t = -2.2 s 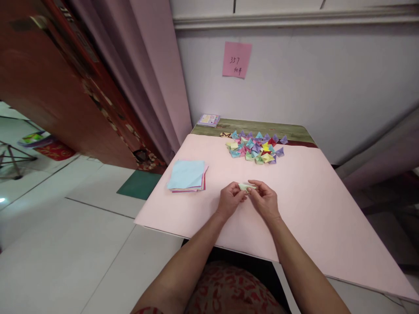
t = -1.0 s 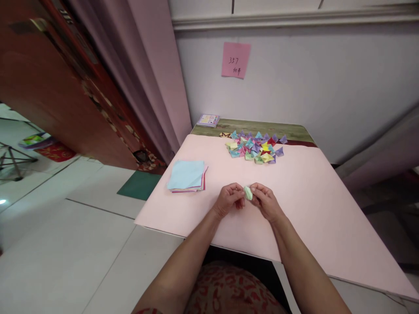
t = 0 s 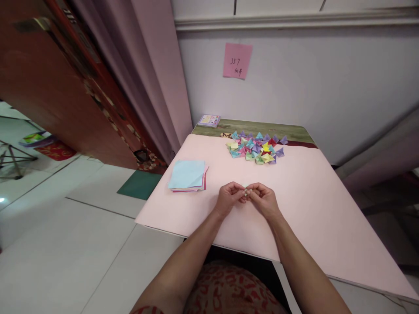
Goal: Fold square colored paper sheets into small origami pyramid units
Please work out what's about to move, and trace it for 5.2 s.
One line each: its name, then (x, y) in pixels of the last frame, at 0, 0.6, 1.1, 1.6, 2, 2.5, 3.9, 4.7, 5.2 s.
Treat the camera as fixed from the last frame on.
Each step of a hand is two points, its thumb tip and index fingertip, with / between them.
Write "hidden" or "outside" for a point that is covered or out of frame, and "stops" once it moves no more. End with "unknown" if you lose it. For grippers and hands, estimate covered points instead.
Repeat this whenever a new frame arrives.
light green origami unit: (246, 192) (245, 190) (248, 198) (251, 218) (251, 214) (251, 209) (253, 209) (251, 208) (251, 158)
left hand: (247, 192)/(244, 190) (246, 191)/(245, 192) (239, 184)/(239, 183) (233, 182)/(235, 182) (234, 182)/(237, 183) (238, 187)/(240, 188) (247, 210)/(249, 209) (238, 197)/(239, 190) (233, 193)/(233, 189)
right hand: (248, 192)/(247, 189) (248, 190)/(247, 191) (254, 185)/(250, 183) (257, 188)/(255, 192) (254, 213)/(257, 219) (264, 207)/(263, 206) (256, 210)/(253, 208) (263, 216)/(257, 211) (251, 165)/(251, 159)

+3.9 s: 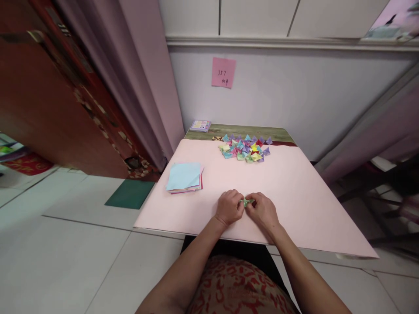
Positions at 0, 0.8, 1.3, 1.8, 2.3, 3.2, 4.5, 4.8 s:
light green origami unit: (247, 201) (245, 201) (242, 156) hidden hidden hidden hidden hidden
light blue paper sheet: (185, 176) (185, 176) (185, 176) (185, 176) (185, 176) (185, 175) (233, 182) (233, 182)
left hand: (242, 203)/(244, 202) (233, 192)/(233, 186) (228, 189)/(228, 186) (233, 194)/(234, 187) (199, 189)/(190, 179) (193, 179)/(187, 187) (231, 197)/(236, 185) (227, 194)/(233, 187)
right hand: (250, 203)/(247, 201) (256, 206)/(251, 203) (242, 162)/(242, 157) (244, 189)/(242, 190) (244, 190)/(243, 191) (243, 191)/(242, 192) (250, 181)/(250, 177) (253, 187)/(248, 176)

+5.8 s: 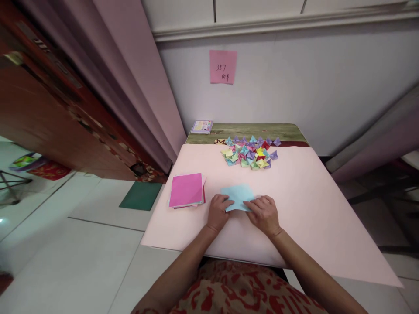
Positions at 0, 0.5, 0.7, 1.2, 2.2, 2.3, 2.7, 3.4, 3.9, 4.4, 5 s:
light blue paper sheet: (237, 197) (239, 202) (239, 201) (237, 198) (244, 201) (244, 201) (243, 197) (242, 193) (242, 192) (241, 184) (239, 182)
left hand: (226, 209)/(234, 202) (226, 209)/(233, 202) (226, 206)/(231, 204) (232, 209)/(237, 209) (239, 217)/(241, 200) (241, 219)/(241, 200) (233, 209)/(235, 200) (240, 206)/(246, 204) (244, 205)/(244, 201) (242, 192)/(244, 193) (239, 189)/(240, 190)
right hand: (250, 208)/(244, 202) (254, 211)/(245, 207) (256, 210)/(248, 208) (255, 211)/(252, 199) (256, 222)/(252, 200) (260, 217)/(252, 200) (258, 207)/(254, 203) (253, 195)/(257, 186) (253, 189)/(256, 191) (257, 192)/(252, 185) (250, 187)/(253, 192)

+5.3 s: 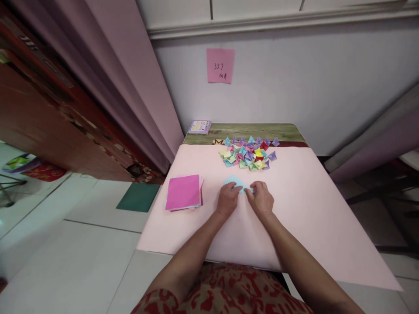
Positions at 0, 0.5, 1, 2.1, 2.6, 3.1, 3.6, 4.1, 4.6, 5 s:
light blue paper sheet: (237, 184) (236, 184) (242, 187) (240, 189) (245, 183) (240, 194) stops
left hand: (237, 193)/(242, 189) (239, 201)/(245, 195) (240, 200)/(242, 197) (240, 198)/(236, 185) (234, 186)/(237, 186) (234, 205)/(237, 201) (236, 199)/(236, 195) (237, 203)/(241, 203) stops
right hand: (248, 189)/(251, 189) (248, 189)/(251, 189) (247, 201)/(244, 203) (243, 185)/(243, 179) (252, 186)/(250, 185) (249, 205)/(246, 202) (247, 195)/(249, 193) (247, 203)/(242, 198) (259, 199)/(251, 192) (250, 195)/(243, 190)

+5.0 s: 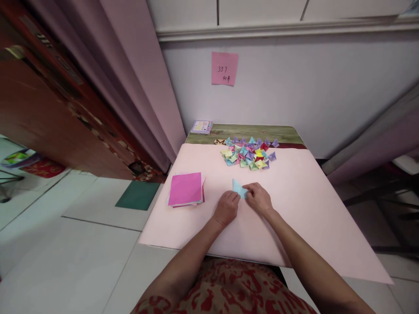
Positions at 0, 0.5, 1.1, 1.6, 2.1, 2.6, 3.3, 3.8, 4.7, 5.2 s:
left hand: (236, 203)/(242, 200) (237, 202)/(241, 200) (237, 199)/(237, 191) (236, 199)/(236, 189) (234, 196)/(235, 192) (239, 195)/(237, 190) (243, 199)/(243, 196) (242, 202)/(244, 195) stops
right hand: (250, 193)/(243, 188) (245, 192)/(244, 191) (241, 202)/(247, 202) (242, 203)/(242, 201) (239, 195)/(236, 191) (244, 188)/(247, 180) (246, 194)/(237, 189) (244, 189)/(244, 180) (243, 188)/(244, 182) (246, 190)/(246, 190)

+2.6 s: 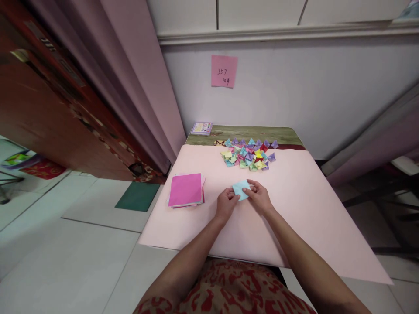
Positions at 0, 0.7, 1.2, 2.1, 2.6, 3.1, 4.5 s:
left hand: (239, 195)/(237, 191) (243, 200)/(243, 196) (242, 203)/(244, 196) stops
right hand: (244, 189)/(246, 181) (246, 194)/(237, 189) (243, 189)/(244, 180) (243, 188)/(243, 183) (246, 191)/(245, 190) (245, 193)/(246, 186) (243, 190)/(245, 180)

